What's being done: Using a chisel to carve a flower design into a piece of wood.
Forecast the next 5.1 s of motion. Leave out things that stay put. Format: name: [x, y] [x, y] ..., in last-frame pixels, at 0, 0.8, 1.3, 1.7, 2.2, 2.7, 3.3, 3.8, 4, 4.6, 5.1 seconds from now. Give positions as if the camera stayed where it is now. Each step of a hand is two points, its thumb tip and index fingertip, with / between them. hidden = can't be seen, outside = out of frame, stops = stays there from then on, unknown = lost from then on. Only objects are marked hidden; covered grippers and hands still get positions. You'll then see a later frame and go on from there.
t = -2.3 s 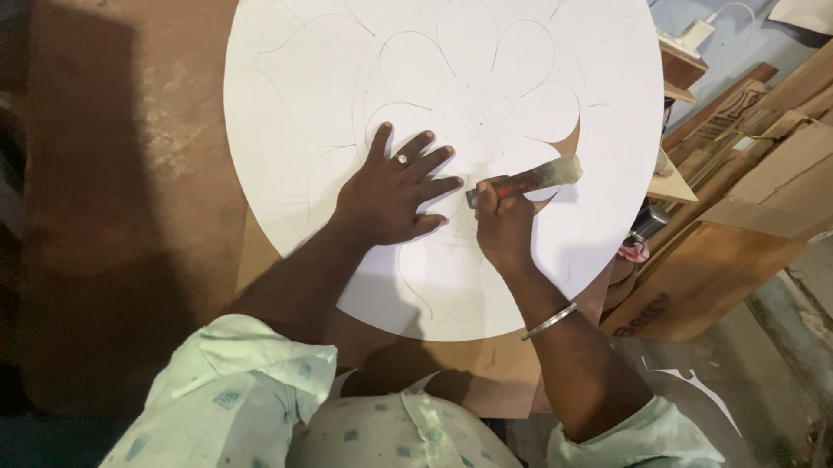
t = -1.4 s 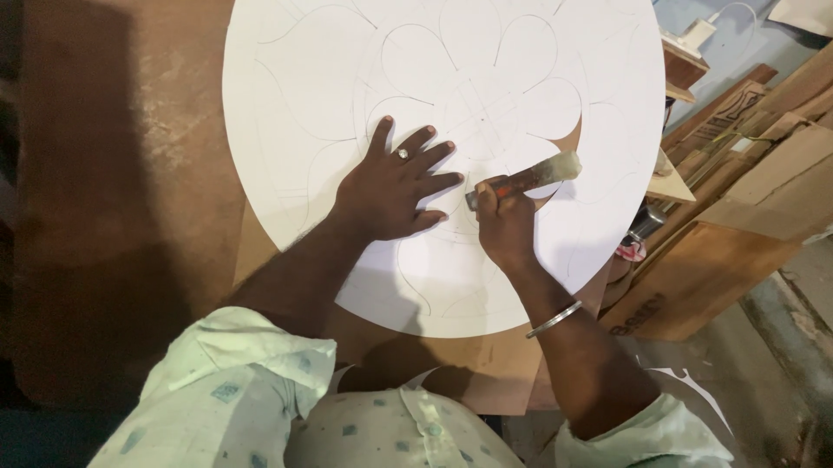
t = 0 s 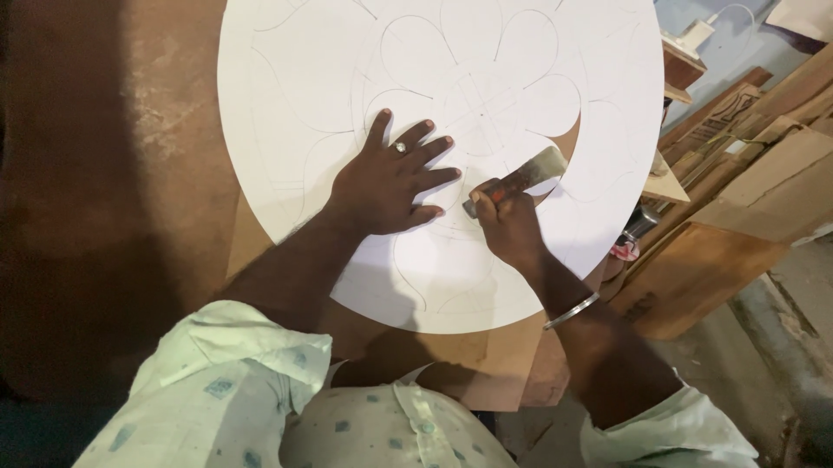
flat metal chisel: [515, 182] [514, 188] [513, 191] [518, 236] [526, 230] [530, 202] [526, 198] [522, 192] [521, 192] [516, 196] [515, 200]
round white sheet with flower drawing: [482, 114] [482, 114] [482, 114] [502, 113] [540, 126] [534, 138] stops
left hand: [438, 214]/[454, 172] [436, 212]/[454, 170] [432, 230]/[453, 175] [422, 220]/[456, 163] [442, 200]/[451, 152] [442, 194]/[447, 143] stops
right hand: [477, 195]/[476, 198] [480, 205]/[478, 206] [482, 212]/[480, 210] [473, 224]/[470, 224] [485, 219]/[483, 214] [491, 199]/[481, 206] [487, 196]/[478, 204] [482, 194]/[477, 203] [480, 195]/[476, 204] [477, 204]/[474, 206] [476, 209]/[475, 213]

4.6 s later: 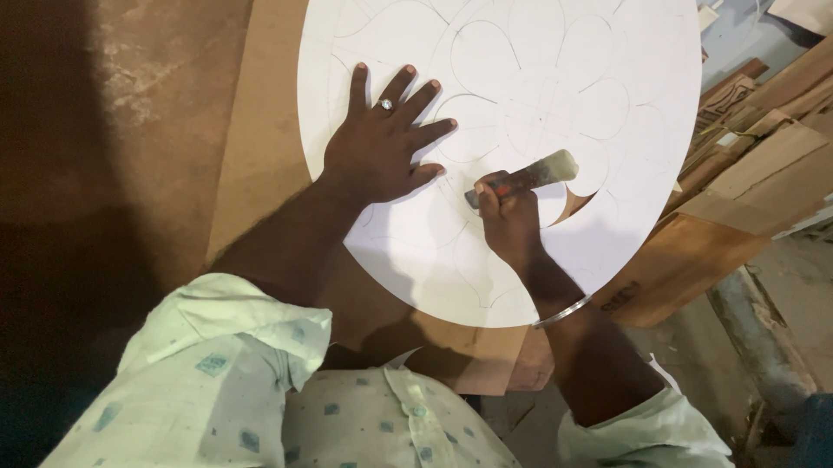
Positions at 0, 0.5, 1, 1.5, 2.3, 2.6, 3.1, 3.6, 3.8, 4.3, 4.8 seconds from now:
flat metal chisel: [522, 179] [520, 184] [521, 187] [520, 191] [506, 254] [483, 249] [521, 244] [518, 252] [515, 257] [515, 259] [526, 262]
round white sheet with flower drawing: [540, 118] [540, 118] [540, 118] [540, 118] [539, 185] [548, 197] [546, 198] [546, 211] stops
left hand: [441, 174]/[449, 122] [440, 174]/[449, 123] [438, 174]/[449, 123] [439, 175]/[451, 124] [435, 190]/[462, 127] [450, 182]/[459, 119] [452, 209]/[466, 130] [450, 218]/[463, 139] [450, 225]/[460, 144] [454, 210]/[463, 166] [452, 243]/[467, 201]
right hand: [482, 187]/[478, 189] [480, 192]/[479, 196] [483, 200]/[482, 203] [486, 208]/[483, 209] [466, 234]/[465, 226] [445, 233]/[441, 223] [487, 223]/[487, 214] [482, 233]/[482, 222] [480, 238]/[480, 227] [481, 238]/[479, 228] [494, 242]/[490, 229]

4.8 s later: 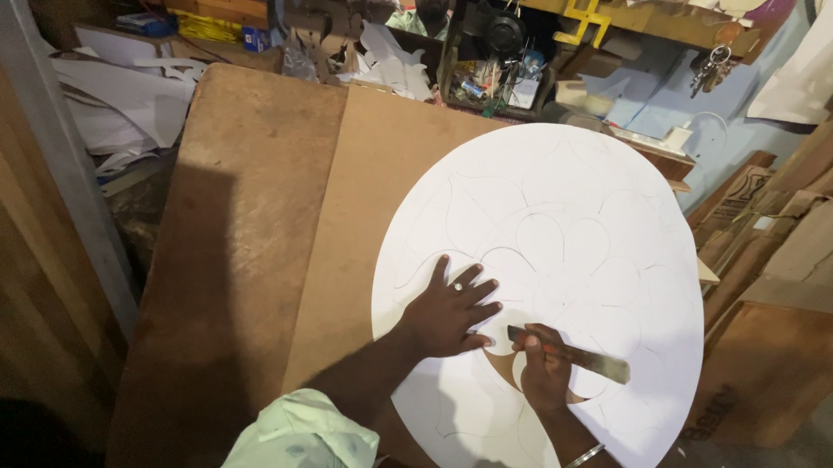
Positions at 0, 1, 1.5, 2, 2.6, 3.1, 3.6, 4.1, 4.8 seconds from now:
left hand: [489, 345]/[495, 305] [489, 340]/[498, 300] [480, 324]/[484, 280] [480, 344]/[489, 299] [484, 346]/[493, 303] [487, 345]/[493, 301] [485, 346]/[494, 301] [486, 347]/[495, 307] [487, 346]/[493, 294]

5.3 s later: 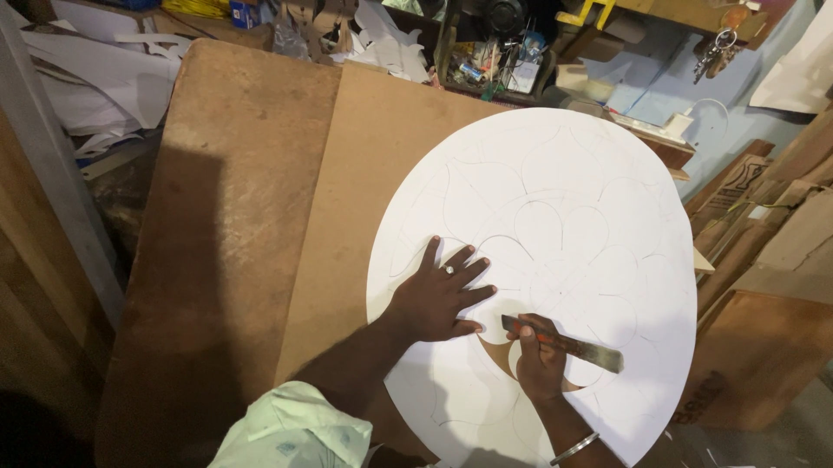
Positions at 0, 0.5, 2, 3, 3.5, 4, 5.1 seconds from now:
flat metal chisel: [561, 342] [561, 342] [561, 307] [543, 265] [541, 264] [536, 256] [532, 255]
left hand: [481, 332]/[490, 287] [481, 328]/[487, 279] [472, 299]/[468, 256] [464, 290]/[462, 249] stops
right hand: [526, 329]/[521, 317] [526, 328]/[521, 316] [524, 295]/[519, 291] [504, 263]/[495, 271] [503, 261]/[494, 266] [499, 258]/[491, 269] [495, 259]/[488, 267]

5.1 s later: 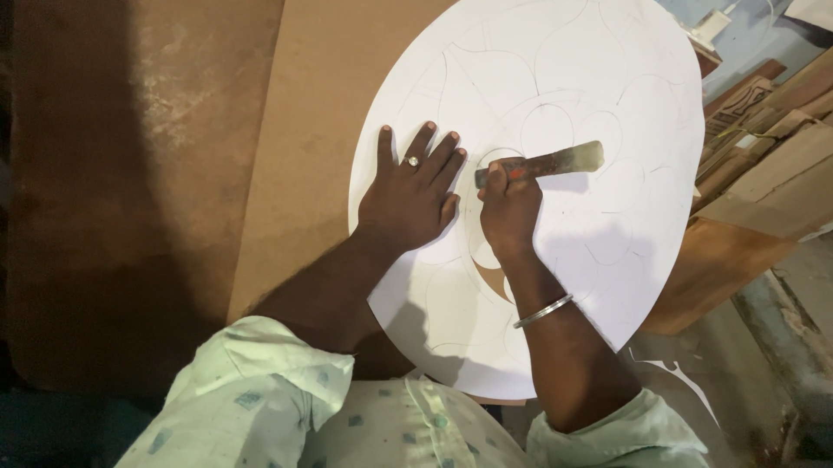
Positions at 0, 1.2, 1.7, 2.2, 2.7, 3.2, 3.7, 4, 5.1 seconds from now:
flat metal chisel: [539, 166] [533, 169] [530, 174] [527, 177] [523, 182] [520, 188] [518, 195] [516, 198] [513, 212]
right hand: [496, 165]/[486, 174] [491, 173]/[483, 179] [488, 178]/[482, 185] [486, 183]/[479, 190] [482, 187]/[478, 194] [480, 193]/[475, 201] [477, 203]/[474, 207] [477, 207]/[474, 207] [475, 224]/[475, 223]

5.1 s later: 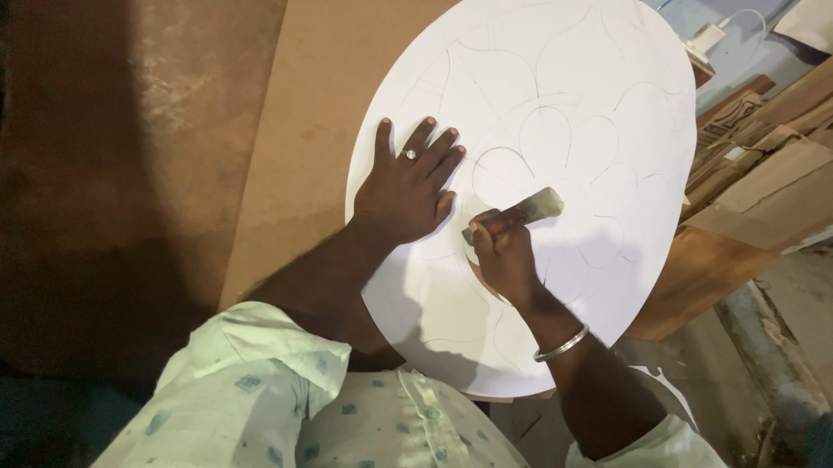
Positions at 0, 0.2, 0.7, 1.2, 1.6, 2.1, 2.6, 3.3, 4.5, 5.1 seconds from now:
flat metal chisel: [513, 217] [512, 222] [510, 230] [506, 233] [514, 245] [525, 248] [530, 243] [532, 242] [528, 243] [528, 263]
small white paper cutout: hidden hidden hidden hidden hidden hidden hidden hidden [476, 212] [493, 192]
left hand: [448, 196]/[455, 148] [448, 196]/[455, 149] [447, 197]/[456, 150] [452, 198]/[462, 152] [455, 201]/[466, 156] [455, 202]/[465, 158] [454, 202]/[463, 157] [453, 202]/[463, 157] [458, 219]/[478, 180] [467, 191]/[474, 179]
right hand: [475, 227]/[474, 227] [475, 231]/[473, 231] [474, 240]/[473, 243] [477, 250]/[476, 252] [480, 252]/[479, 256] [487, 243]/[482, 242] [492, 236]/[484, 241] [493, 235]/[487, 236] [482, 236]/[477, 231] [489, 251]/[480, 244]

